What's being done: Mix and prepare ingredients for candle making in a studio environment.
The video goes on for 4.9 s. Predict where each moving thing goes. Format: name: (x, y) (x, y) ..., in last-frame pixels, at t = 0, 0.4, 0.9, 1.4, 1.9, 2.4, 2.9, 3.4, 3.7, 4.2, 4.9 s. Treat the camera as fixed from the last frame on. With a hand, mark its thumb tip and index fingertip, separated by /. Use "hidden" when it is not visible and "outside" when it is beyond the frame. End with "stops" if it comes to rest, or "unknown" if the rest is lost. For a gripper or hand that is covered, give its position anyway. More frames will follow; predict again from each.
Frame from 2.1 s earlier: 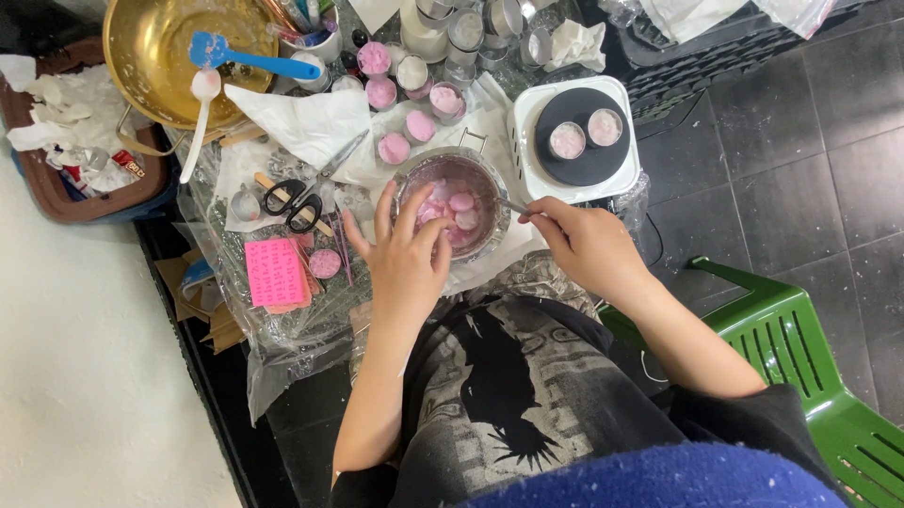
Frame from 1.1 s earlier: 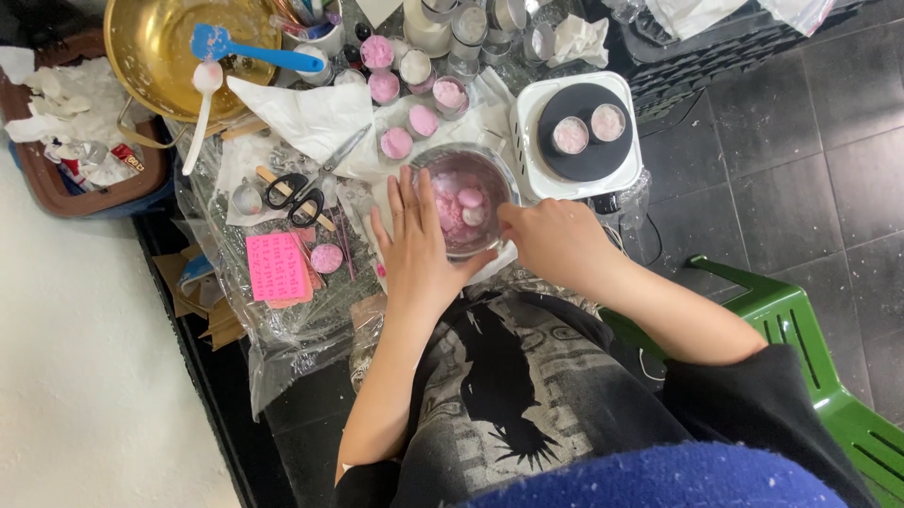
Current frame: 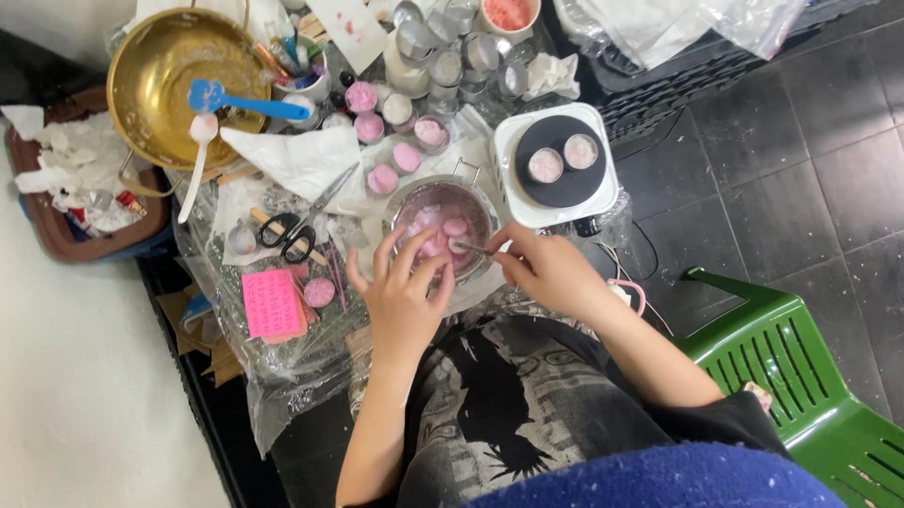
pink metal tweezers: (480, 250) (479, 264) (473, 254) (485, 223) (463, 247) (462, 248) (454, 266) (293, 266) (307, 250) (326, 264) (326, 264)
left hand: (453, 267)/(445, 266) (446, 261)/(433, 256) (456, 279)/(447, 268) (419, 267)/(405, 247) (452, 268)/(444, 262) (435, 271)/(429, 266) (439, 277)/(421, 244) (276, 269)/(237, 260) (322, 254)/(299, 243) (346, 262)/(339, 248) (465, 267)/(404, 210)
right hand: (497, 258)/(494, 248) (495, 268)/(488, 257) (490, 270)/(486, 259) (498, 239)/(497, 232) (482, 265)/(480, 257) (486, 267)/(482, 258) (478, 276)/(468, 264) (475, 284)/(463, 267) (490, 279)/(480, 265) (468, 244)/(450, 212) (534, 193)/(422, 203)

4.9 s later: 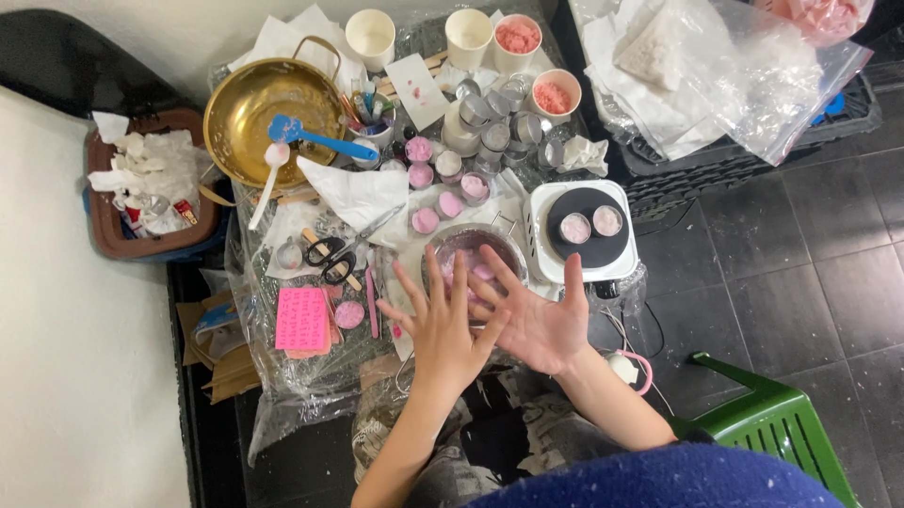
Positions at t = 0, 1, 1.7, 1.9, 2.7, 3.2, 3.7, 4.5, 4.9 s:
thin pick with bright pink end: (395, 322) (395, 322) (395, 322) (404, 316) (484, 322) (647, 240) (644, 214) (664, 199) (672, 189)
left hand: (507, 311)/(456, 253) (466, 316)/(397, 261) (405, 320)/(391, 323) (408, 316)/(391, 320) (477, 327)/(466, 329) (498, 306)/(467, 273) (478, 318)/(459, 289) (469, 302)/(450, 273) (468, 301)/(449, 271)
right hand: (582, 250)/(477, 248) (487, 304)/(478, 289) (485, 311)/(480, 269) (484, 310)/(479, 270) (488, 325)/(475, 298) (624, 233)/(608, 223) (625, 211)/(625, 208) (637, 201)/(637, 195) (653, 189)/(653, 185)

